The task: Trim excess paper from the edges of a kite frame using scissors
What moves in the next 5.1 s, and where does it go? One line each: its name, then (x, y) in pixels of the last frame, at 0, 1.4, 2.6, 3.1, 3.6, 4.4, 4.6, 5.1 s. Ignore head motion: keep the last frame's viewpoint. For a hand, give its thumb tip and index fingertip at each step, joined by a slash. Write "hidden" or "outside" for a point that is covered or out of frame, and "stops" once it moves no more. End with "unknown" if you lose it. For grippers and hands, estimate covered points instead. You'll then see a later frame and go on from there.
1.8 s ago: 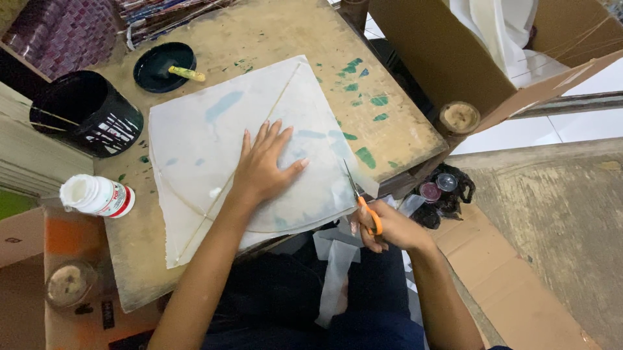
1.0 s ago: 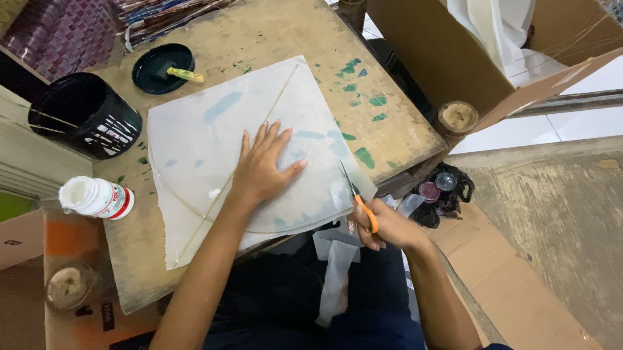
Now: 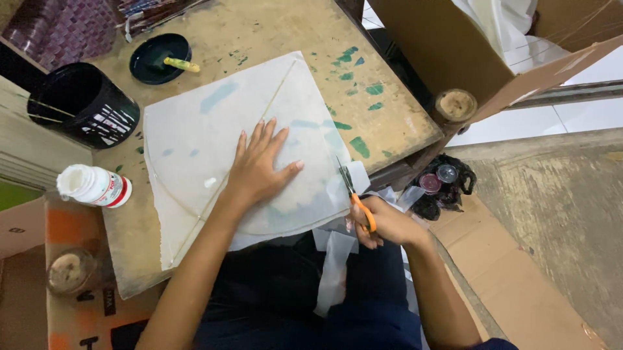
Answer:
orange-handled scissors: (354, 197) (359, 233) (361, 240) (356, 244) (353, 247) (352, 243) (352, 241) (352, 238)
white translucent kite paper: (243, 153) (248, 192) (241, 187) stops
bamboo and string kite frame: (229, 171) (237, 210) (228, 204) (229, 208) (228, 209) stops
left hand: (300, 165)/(286, 132) (327, 184)/(329, 160) (314, 185)/(313, 161) (314, 190)/(312, 162) (313, 190)/(312, 164) (314, 193)/(313, 169) stops
right hand: (350, 206)/(356, 229) (352, 253)/(368, 271) (361, 256)/(364, 270) (350, 265)/(359, 276) (350, 268)/(348, 272) (357, 264)/(342, 264) (360, 263)/(344, 262) (354, 259)/(343, 260)

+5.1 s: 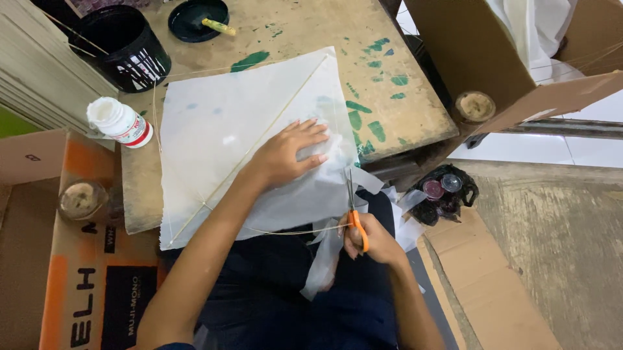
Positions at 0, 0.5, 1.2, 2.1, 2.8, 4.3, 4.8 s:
orange-handled scissors: (353, 212) (354, 215) (353, 212) (350, 209) (351, 206) (351, 201) (351, 198)
right hand: (352, 230)/(341, 234) (347, 232)/(343, 239) (346, 231)/(345, 235) (339, 230)/(343, 237) (343, 225)/(342, 229) (341, 218)/(346, 230) (339, 215)/(350, 234)

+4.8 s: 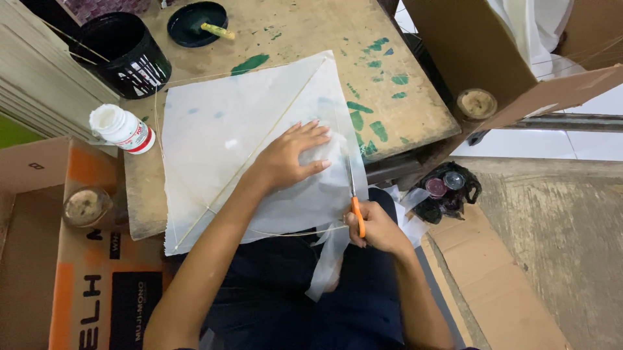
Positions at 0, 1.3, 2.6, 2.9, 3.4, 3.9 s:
orange-handled scissors: (354, 198) (354, 192) (353, 185) (352, 182) stops
right hand: (343, 216)/(354, 234) (341, 208)/(356, 228) (341, 201)/(357, 225) (340, 200)/(356, 223) (350, 188)/(353, 218) (347, 185)/(349, 212)

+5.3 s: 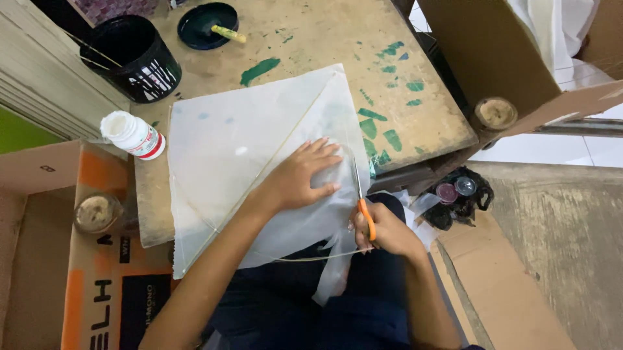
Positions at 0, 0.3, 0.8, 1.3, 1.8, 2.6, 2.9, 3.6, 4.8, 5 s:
orange-handled scissors: (361, 201) (362, 209) (362, 213) (362, 212) (363, 217) (361, 216) (361, 213) stops
white translucent kite paper: (267, 166) (264, 171) (265, 173) (264, 173) (264, 176) stops
bamboo and string kite frame: (250, 188) (248, 192) (246, 191) (244, 190) (243, 194) (242, 194) (242, 194) (242, 193) (242, 199) (241, 200)
left hand: (337, 189)/(343, 160) (336, 180)/(341, 159) (332, 148)/(337, 136) (332, 165)/(335, 138) (331, 173)/(335, 145) (332, 177)/(335, 147) (333, 177)/(336, 148) (333, 178)/(336, 148) (331, 187)/(336, 153) (330, 187)/(336, 154)
right hand: (353, 216)/(356, 235) (357, 227)/(353, 237) (357, 227)/(352, 240) (359, 225)/(353, 239) (360, 228)/(353, 242) (350, 236)/(360, 251) (349, 234)/(361, 258) (350, 227)/(365, 254) (350, 226)/(355, 242) (348, 227)/(352, 242)

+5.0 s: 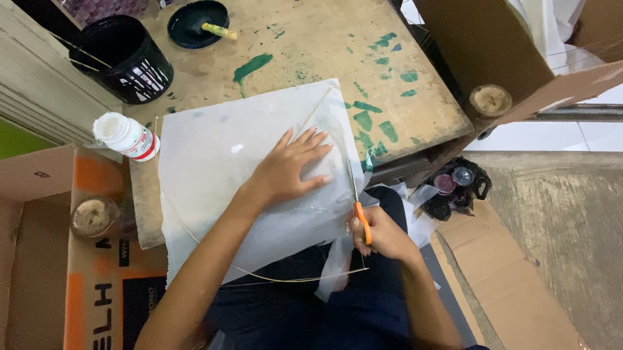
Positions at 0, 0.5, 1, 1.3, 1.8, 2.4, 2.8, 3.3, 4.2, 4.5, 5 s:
white translucent kite paper: (259, 174) (259, 174) (258, 176) (260, 180) (259, 182) (259, 184) (259, 187) (258, 189) (257, 194) stops
bamboo and string kite frame: (239, 197) (240, 198) (240, 199) (242, 204) (242, 206) (241, 209) (241, 212) (241, 214) (240, 220) stops
left hand: (329, 181)/(333, 147) (330, 183)/(333, 148) (330, 185)/(332, 150) (333, 191)/(337, 154) (331, 193)/(337, 158) (331, 196)/(338, 162) (332, 199)/(338, 165) (332, 201)/(337, 167) (331, 210)/(338, 175) stops

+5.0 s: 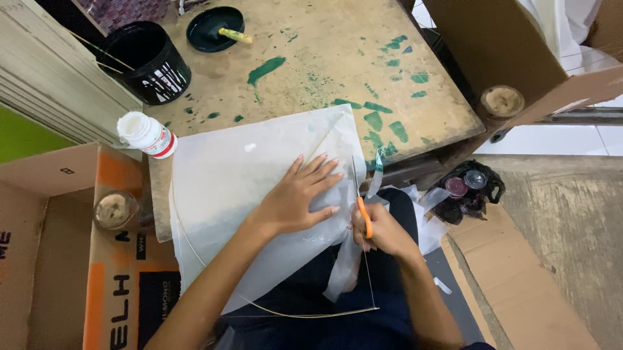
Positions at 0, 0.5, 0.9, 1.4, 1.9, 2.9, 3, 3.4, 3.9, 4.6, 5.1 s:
orange-handled scissors: (359, 198) (358, 199) (359, 196) (358, 197) (359, 197) (366, 204) (367, 206) (371, 224) (365, 219) (357, 215) (361, 225)
left hand: (337, 210)/(345, 175) (337, 214)/(346, 177) (339, 219)/(347, 182) (335, 205)/(340, 176) (323, 182)/(321, 144) (322, 180)/(318, 146) (321, 182)/(318, 147) (321, 191)/(319, 151) (325, 196)/(325, 154) (330, 202)/(328, 157) (331, 205)/(327, 159)
right hand: (348, 215)/(359, 239) (347, 217)/(357, 235) (348, 211)/(359, 238) (347, 212)/(356, 231) (347, 213)/(357, 230) (363, 214)/(363, 234) (364, 219)/(367, 237) (368, 239)/(373, 255) (368, 237)/(354, 237) (346, 240)/(356, 238) (354, 247)/(351, 246)

